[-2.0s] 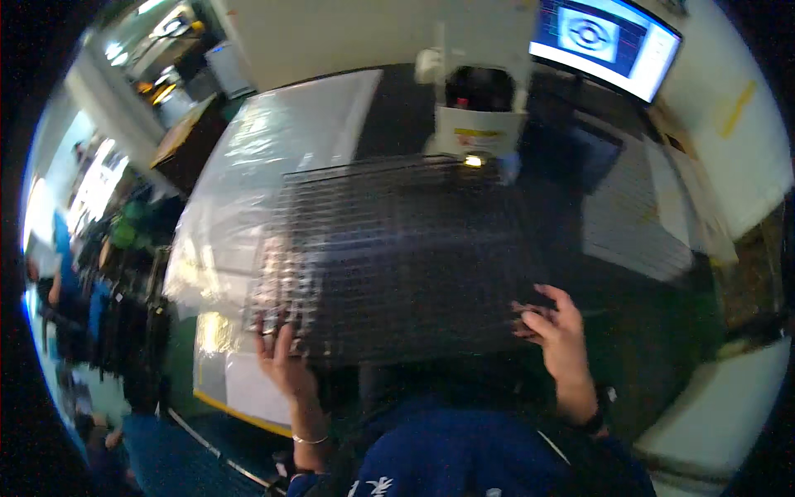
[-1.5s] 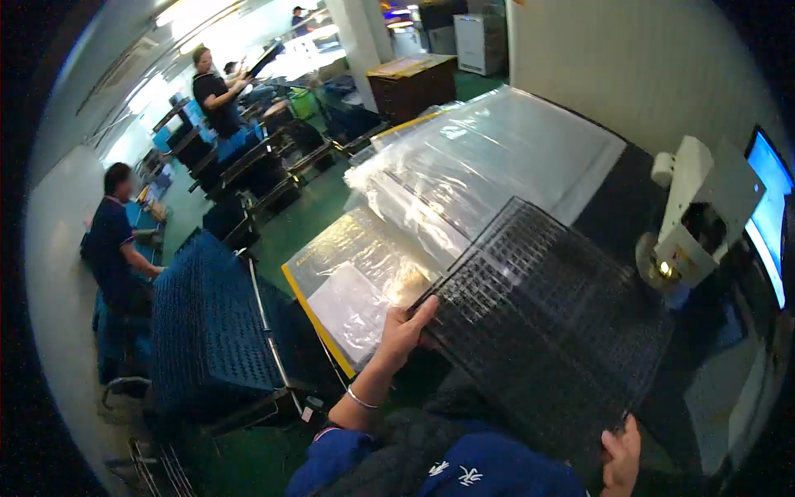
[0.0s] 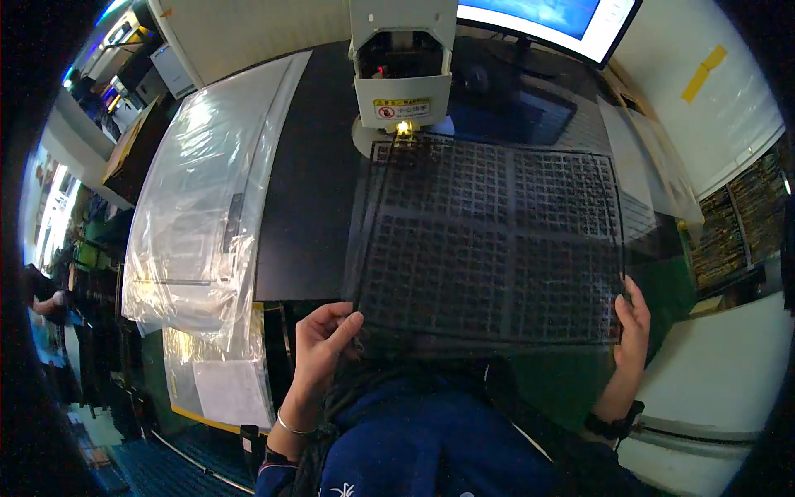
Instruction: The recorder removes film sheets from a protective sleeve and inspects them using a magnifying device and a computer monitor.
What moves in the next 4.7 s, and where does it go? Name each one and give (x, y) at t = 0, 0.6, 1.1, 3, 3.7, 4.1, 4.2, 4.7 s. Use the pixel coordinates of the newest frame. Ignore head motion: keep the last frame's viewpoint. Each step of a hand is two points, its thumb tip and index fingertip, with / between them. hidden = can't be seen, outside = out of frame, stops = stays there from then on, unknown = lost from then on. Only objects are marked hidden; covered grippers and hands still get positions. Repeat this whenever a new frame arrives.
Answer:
black grid-patterned transparent film sheets: (494, 239) (494, 237) (493, 235) (504, 253) (502, 251) (502, 250) (498, 249) (460, 240)
left hand: (360, 317)/(357, 310) (355, 311)/(353, 309) (353, 312)/(355, 311) (381, 328)/(377, 342) (380, 325)/(381, 333) (353, 319)/(362, 323) (342, 318)/(352, 321) (257, 286)/(228, 248)
right hand: (619, 299)/(622, 276) (618, 295)/(620, 273) (617, 294)/(620, 271) (625, 313)/(629, 280) (624, 311)/(630, 276) (622, 315)/(626, 279) (621, 315)/(624, 279) (607, 288)/(611, 263)

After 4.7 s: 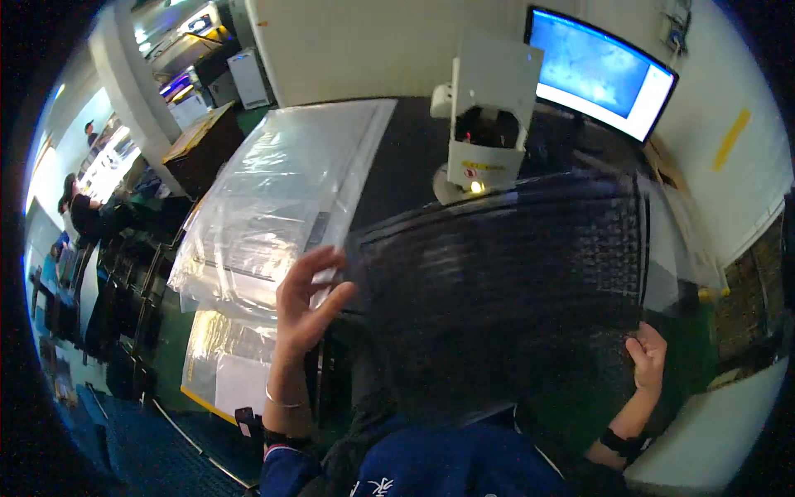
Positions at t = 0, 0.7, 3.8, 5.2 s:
black grid-patterned transparent film sheets: (509, 296) (418, 186) (324, 234) (324, 234)
left hand: (354, 287)/(332, 250) (282, 282)/(284, 274) unknown
right hand: (631, 345)/(637, 324) (595, 179)/(598, 141) unknown

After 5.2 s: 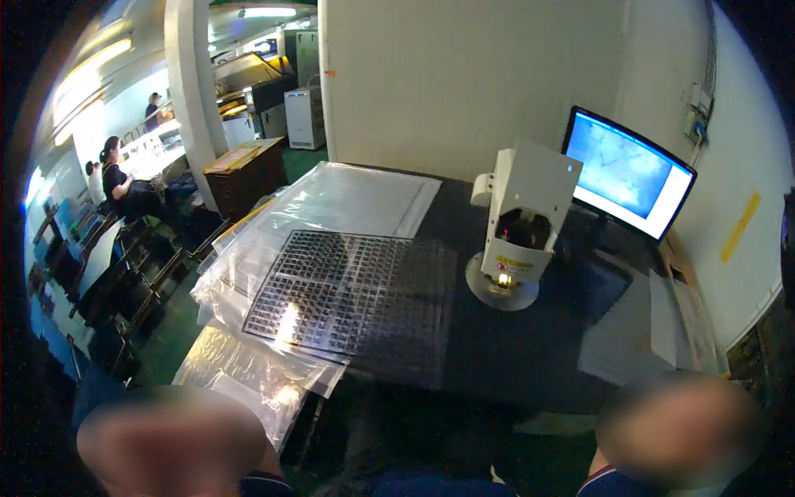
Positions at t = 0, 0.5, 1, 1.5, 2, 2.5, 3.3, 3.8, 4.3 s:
black grid-patterned transparent film sheets: (350, 293) (354, 296) (383, 336) (415, 354) (402, 350) (406, 345) (409, 342) (405, 341) (411, 342)
left hand: (191, 476)/(124, 468) (401, 382)/(412, 370) (414, 450)/(429, 435) (305, 400)/(316, 401) (285, 379)/(285, 375) (289, 373)/(289, 371) (293, 373)/(293, 370) (291, 372)/(291, 371) (304, 371)/(302, 371)
right hand: (700, 432)/(711, 405) (475, 430)/(475, 425) (460, 435)/(470, 404) (513, 441)/(515, 417) (499, 443)/(507, 421) (509, 429)/(516, 409) (512, 424)/(518, 405) (510, 421)/(515, 403) (516, 416)/(521, 402)

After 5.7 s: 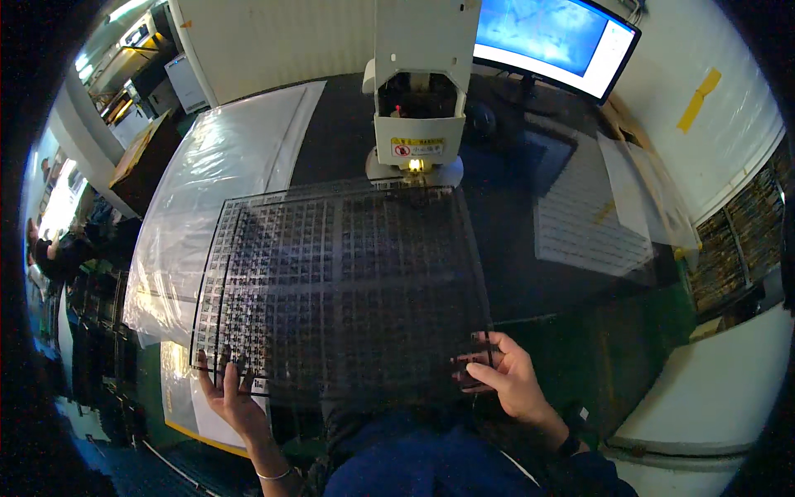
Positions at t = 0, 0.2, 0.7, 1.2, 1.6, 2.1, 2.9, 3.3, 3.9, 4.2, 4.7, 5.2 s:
black grid-patterned transparent film sheets: (338, 288) (341, 286) (343, 272) (347, 270) (335, 266) (319, 279) (315, 266) (321, 262) (452, 299) (465, 293) (493, 278) (488, 282)
left hand: (229, 368)/(203, 351) (232, 364)/(205, 347) (235, 353)/(208, 339) (236, 351)/(211, 336) (238, 348)/(210, 334) (249, 350)/(222, 337) (222, 383)/(197, 372) (219, 378)/(196, 367) (332, 382)/(325, 378) (350, 387)/(342, 383) (345, 349)/(326, 335) (483, 451)/(506, 438)
right hand: (473, 366)/(476, 339) (476, 360)/(481, 328) (481, 344)/(486, 312) unknown

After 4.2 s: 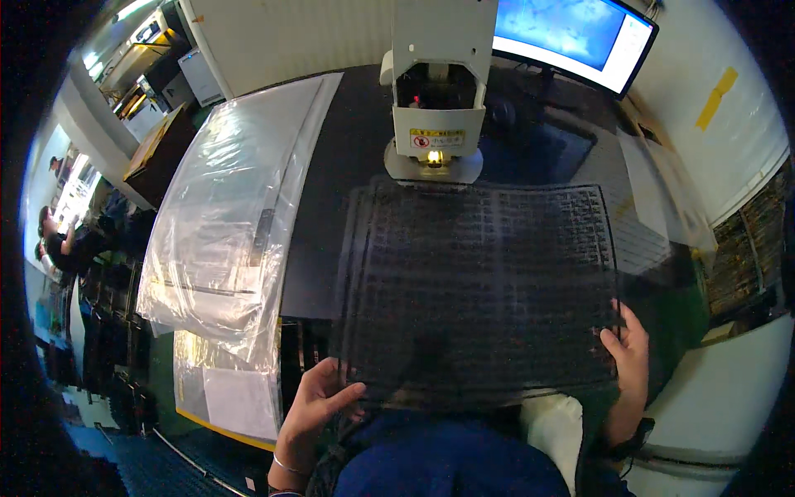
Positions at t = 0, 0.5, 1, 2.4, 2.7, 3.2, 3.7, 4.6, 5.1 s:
black grid-patterned transparent film sheets: (482, 286) (510, 271) (505, 275) (510, 265) (510, 263) (510, 261) (506, 262) (514, 258) (515, 259)
left hand: (362, 379)/(355, 375) (358, 341)/(340, 326) (494, 448)/(517, 436) unknown
right hand: (605, 333)/(614, 303) (624, 331)/(630, 299) (621, 332)/(626, 299) (621, 318)/(628, 286) (621, 317)/(627, 285) (622, 317)/(626, 285) (621, 317)/(627, 284) (617, 344)/(632, 305) (627, 349)/(640, 307)

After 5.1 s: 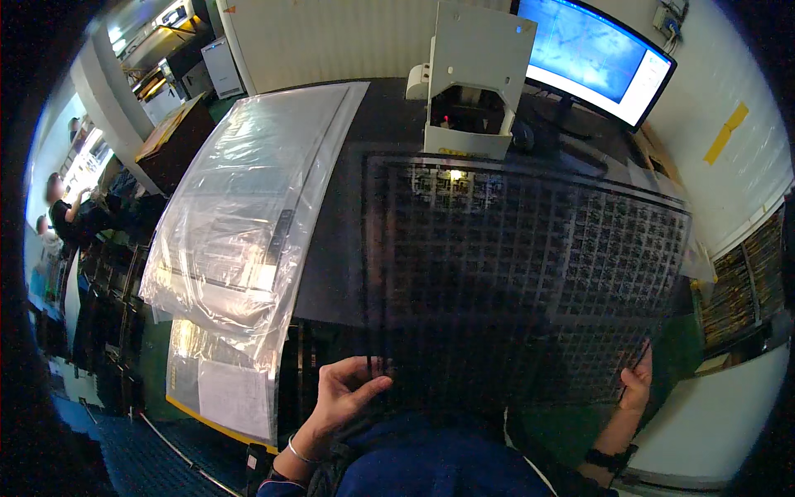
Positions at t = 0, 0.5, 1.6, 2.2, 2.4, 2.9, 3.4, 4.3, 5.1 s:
black grid-patterned transparent film sheets: (528, 281) (527, 311) (534, 291) (534, 292) (531, 293) (514, 315) (498, 296) (475, 256) (434, 141)
left hand: (389, 382)/(386, 362) (400, 375)/(401, 371) (407, 350)/(406, 363) (381, 331)/(397, 356) (361, 330)/(385, 353) (366, 339)/(380, 346) (347, 365)/(340, 363) (312, 371)/(294, 362) (254, 285)/(252, 278)
right hand: (625, 373)/(640, 335) (630, 375)/(636, 338) (630, 360)/(635, 327) (632, 362)/(636, 327) (633, 360)/(636, 327) (623, 370)/(629, 332) (601, 372)/(609, 330) (602, 351)/(616, 312) (591, 280)/(600, 243)

